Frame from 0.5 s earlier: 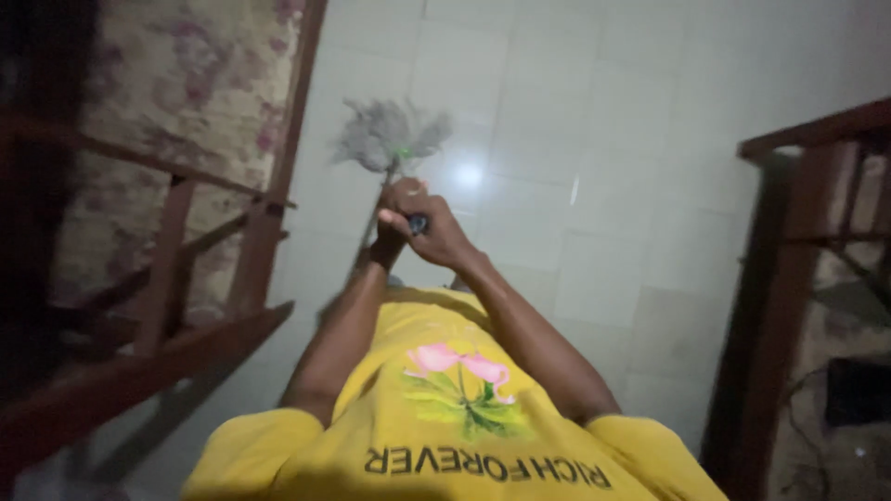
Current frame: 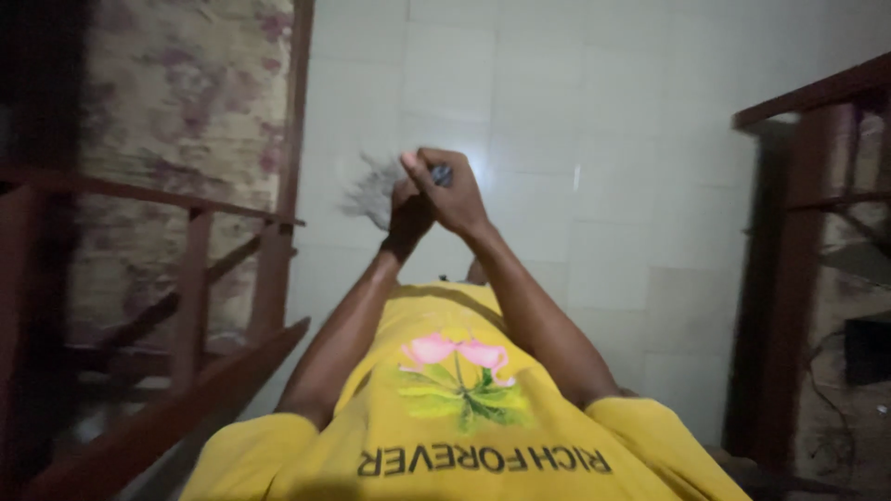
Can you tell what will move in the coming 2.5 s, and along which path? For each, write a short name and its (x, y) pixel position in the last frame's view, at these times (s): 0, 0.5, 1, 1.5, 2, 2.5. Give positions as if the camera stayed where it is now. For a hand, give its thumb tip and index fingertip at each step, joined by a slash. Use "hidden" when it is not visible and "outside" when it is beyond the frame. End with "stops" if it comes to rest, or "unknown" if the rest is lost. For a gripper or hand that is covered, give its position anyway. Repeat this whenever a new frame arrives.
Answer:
gray string mop: (379, 192) (388, 214) (398, 166) (394, 178) (382, 200) (370, 133)
left hand: (441, 181)/(436, 179) (443, 165)/(442, 170) (452, 173)/(456, 179) (469, 171)/(465, 172) (468, 178)/(459, 171) (435, 179)/(423, 191)
right hand: (405, 160)/(428, 184) (415, 153)/(428, 186) (412, 180)/(438, 190) (442, 137)/(442, 173) (438, 154)/(447, 179) (408, 209)/(431, 223)

